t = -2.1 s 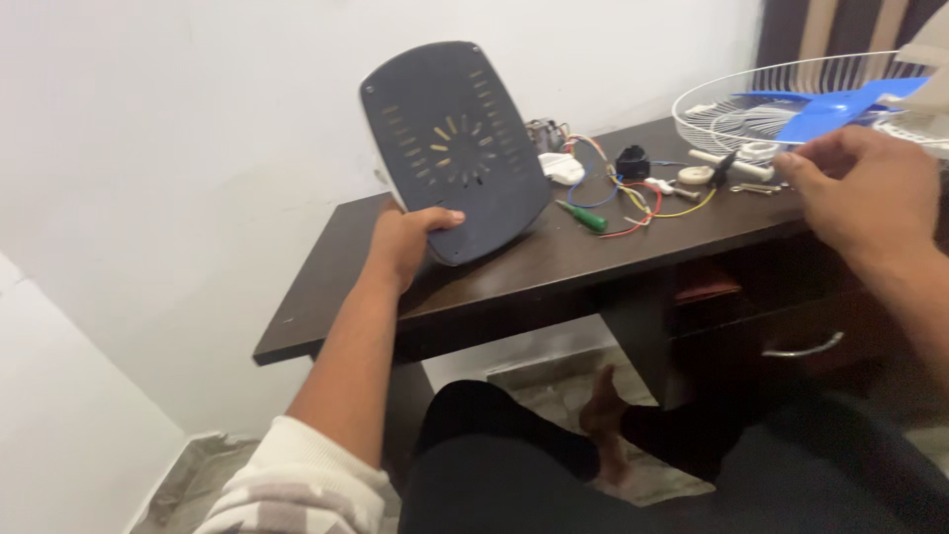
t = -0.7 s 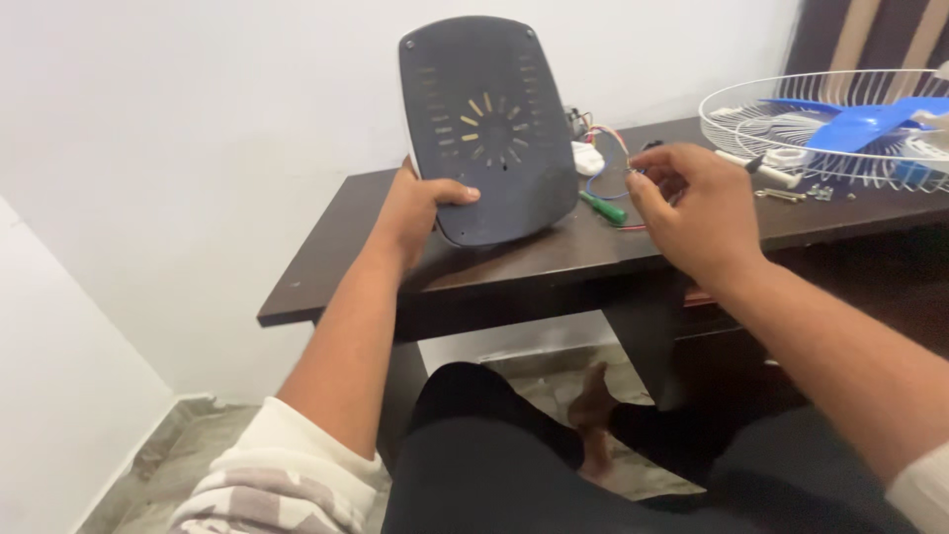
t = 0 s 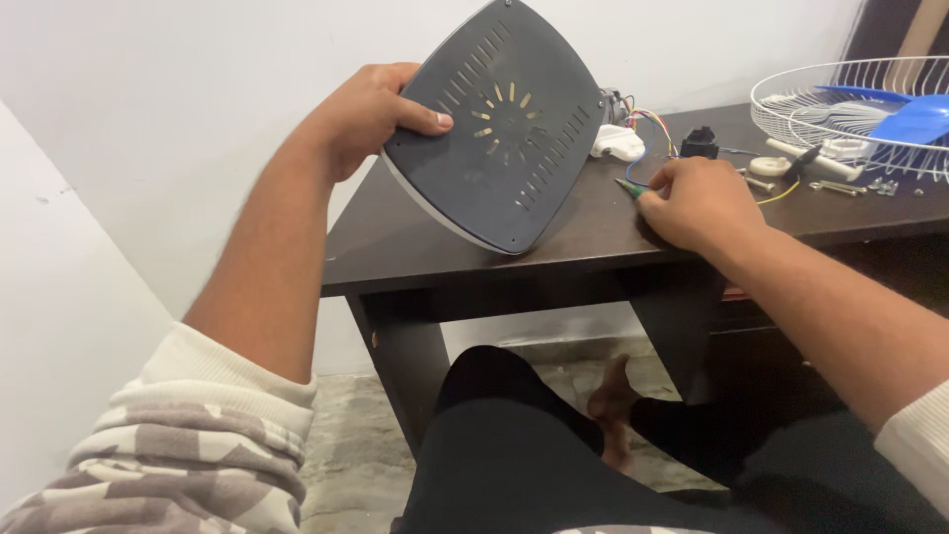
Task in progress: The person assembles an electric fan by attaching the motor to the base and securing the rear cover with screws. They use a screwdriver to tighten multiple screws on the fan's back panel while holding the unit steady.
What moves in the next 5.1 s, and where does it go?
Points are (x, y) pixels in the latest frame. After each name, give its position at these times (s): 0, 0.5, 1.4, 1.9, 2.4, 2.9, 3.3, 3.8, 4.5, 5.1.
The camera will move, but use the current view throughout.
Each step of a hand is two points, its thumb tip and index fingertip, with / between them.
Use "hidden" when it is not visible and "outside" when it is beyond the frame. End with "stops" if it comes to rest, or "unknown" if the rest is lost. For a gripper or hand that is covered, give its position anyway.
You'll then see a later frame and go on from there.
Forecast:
fan base with dark vented cover: (497, 128) (518, 135) (519, 109) (545, 106) stops
green screwdriver: (638, 191) (650, 90) (633, 136) (641, 147) (662, 101) (604, 226) (597, 230) (587, 227) (576, 231) (574, 220)
small metal screw: (601, 105) (576, 156) (540, 227) (509, 216) (519, 214) (532, 219) stops
left hand: (445, 126)/(453, 104) (463, 128)/(434, 83) (448, 65)/(415, 68) (519, 126)/(511, 120) (530, 139)/(518, 145) (538, 155)/(529, 160) (543, 166)/(529, 167) (541, 168)/(526, 184) (544, 167)/(529, 190) (545, 167)/(532, 190)
right hand: (651, 193)/(662, 182) (648, 112)/(661, 118) (643, 139)/(652, 144) (632, 155)/(636, 142) (660, 115)/(659, 101) (597, 230)/(599, 220) (586, 230)/(587, 234) (578, 225)/(586, 238) (577, 237)/(576, 221) (576, 203)/(583, 224)

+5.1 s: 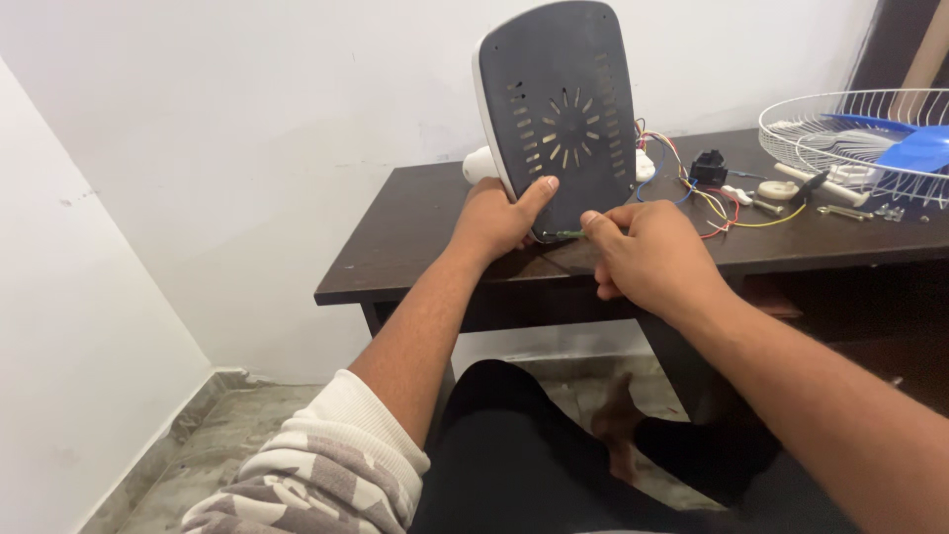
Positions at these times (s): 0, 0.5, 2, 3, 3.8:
right hand: (585, 217)/(590, 238) (580, 224)/(587, 242) (571, 239)/(576, 227) (566, 241)/(576, 221) (567, 232)/(580, 207)

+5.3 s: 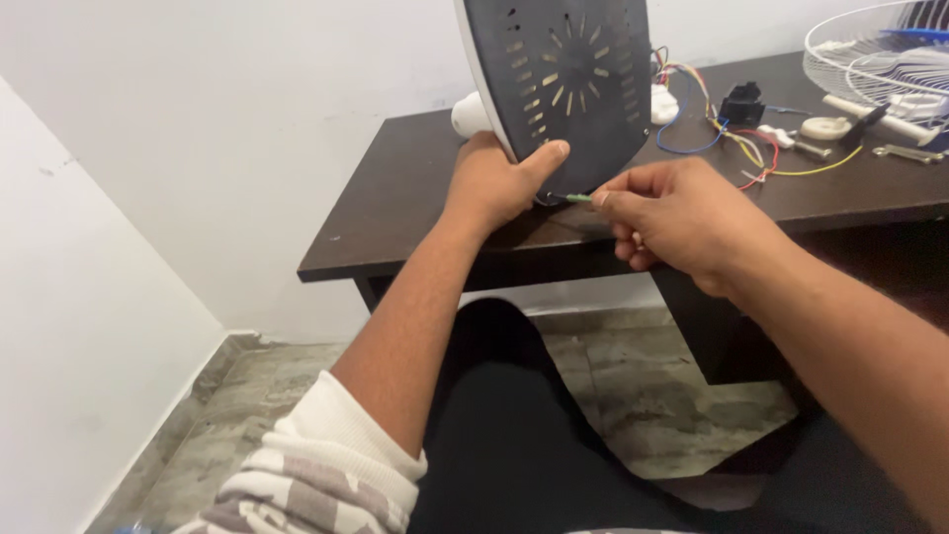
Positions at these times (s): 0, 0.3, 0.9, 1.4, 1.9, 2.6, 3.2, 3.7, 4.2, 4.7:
right hand: (601, 195)/(601, 216) (588, 201)/(596, 193) (575, 201)/(592, 187) (574, 201)/(603, 195) (580, 196)/(612, 207) (581, 193)/(602, 212) (577, 209)/(594, 207) (579, 208)/(590, 204) (573, 203)/(593, 199) (574, 206)/(597, 206)

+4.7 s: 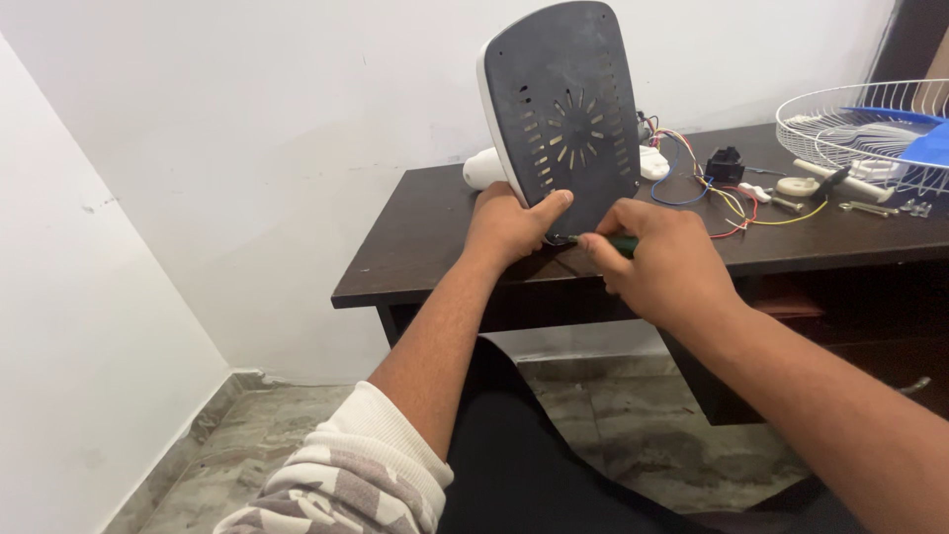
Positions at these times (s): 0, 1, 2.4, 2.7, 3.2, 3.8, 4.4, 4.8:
right hand: (585, 240)/(604, 242) (595, 244)/(602, 235) (595, 234)/(599, 239) (596, 251)/(597, 232) (606, 237)/(609, 231) (601, 250)/(594, 232) (564, 238)/(575, 237) (566, 243)/(575, 235)

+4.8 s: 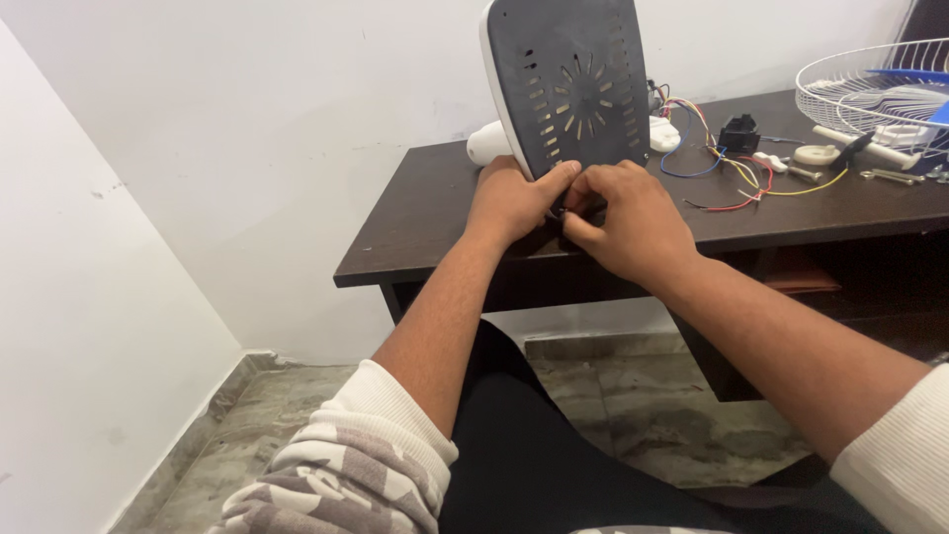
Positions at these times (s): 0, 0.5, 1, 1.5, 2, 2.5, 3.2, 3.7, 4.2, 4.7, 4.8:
small metal screw: (564, 211) (563, 212) (560, 211) (568, 212) (633, 156) outside outside outside outside stops
left hand: (574, 168)/(557, 182) (574, 166)/(557, 179) (573, 165)/(556, 179) (574, 166)/(557, 181) (574, 167)/(552, 177) (569, 161)/(544, 182) (572, 164)/(546, 178) (570, 163)/(544, 176) (566, 163)/(542, 178) (559, 168)/(539, 156) (558, 167)/(544, 153)
right hand: (569, 220)/(579, 211) (570, 220)/(576, 211) (572, 218)/(576, 210) (576, 217)/(582, 208) (640, 163)/(630, 154) outside outside outside outside (643, 222)/(632, 196) (615, 237)/(608, 214)

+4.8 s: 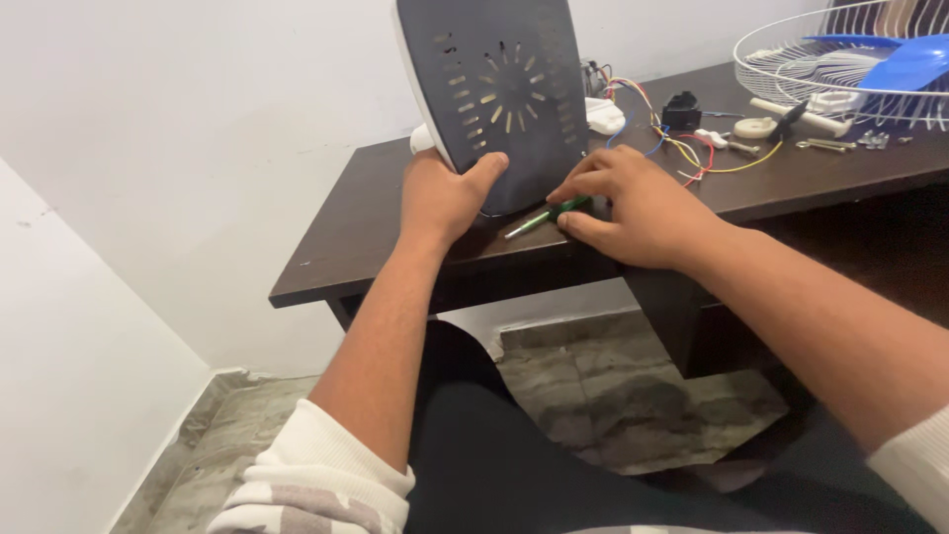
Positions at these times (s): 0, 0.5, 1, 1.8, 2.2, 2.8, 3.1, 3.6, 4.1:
fan base with dark vented cover: (495, 88) (497, 73) (493, 72) (540, 74) (546, 72) stops
green screwdriver: (549, 215) (559, 215) (581, 149) (573, 141) (570, 151) (566, 166) (563, 173) (560, 164) (549, 170)
left hand: (499, 158)/(484, 144) (454, 121)/(418, 126) (446, 149)/(438, 143) (478, 150)/(464, 159) (477, 148)/(463, 156) (477, 153)/(445, 143) (481, 164)/(450, 142) (464, 181)/(468, 151) (491, 171)/(453, 153)
right hand: (563, 225)/(554, 202) (563, 213)/(563, 204) (603, 128)/(581, 171) (591, 145)/(577, 167) (587, 167)/(581, 167) (582, 170)/(575, 170) (583, 177)/(574, 176) (580, 156)/(572, 169) (561, 159)/(559, 169)

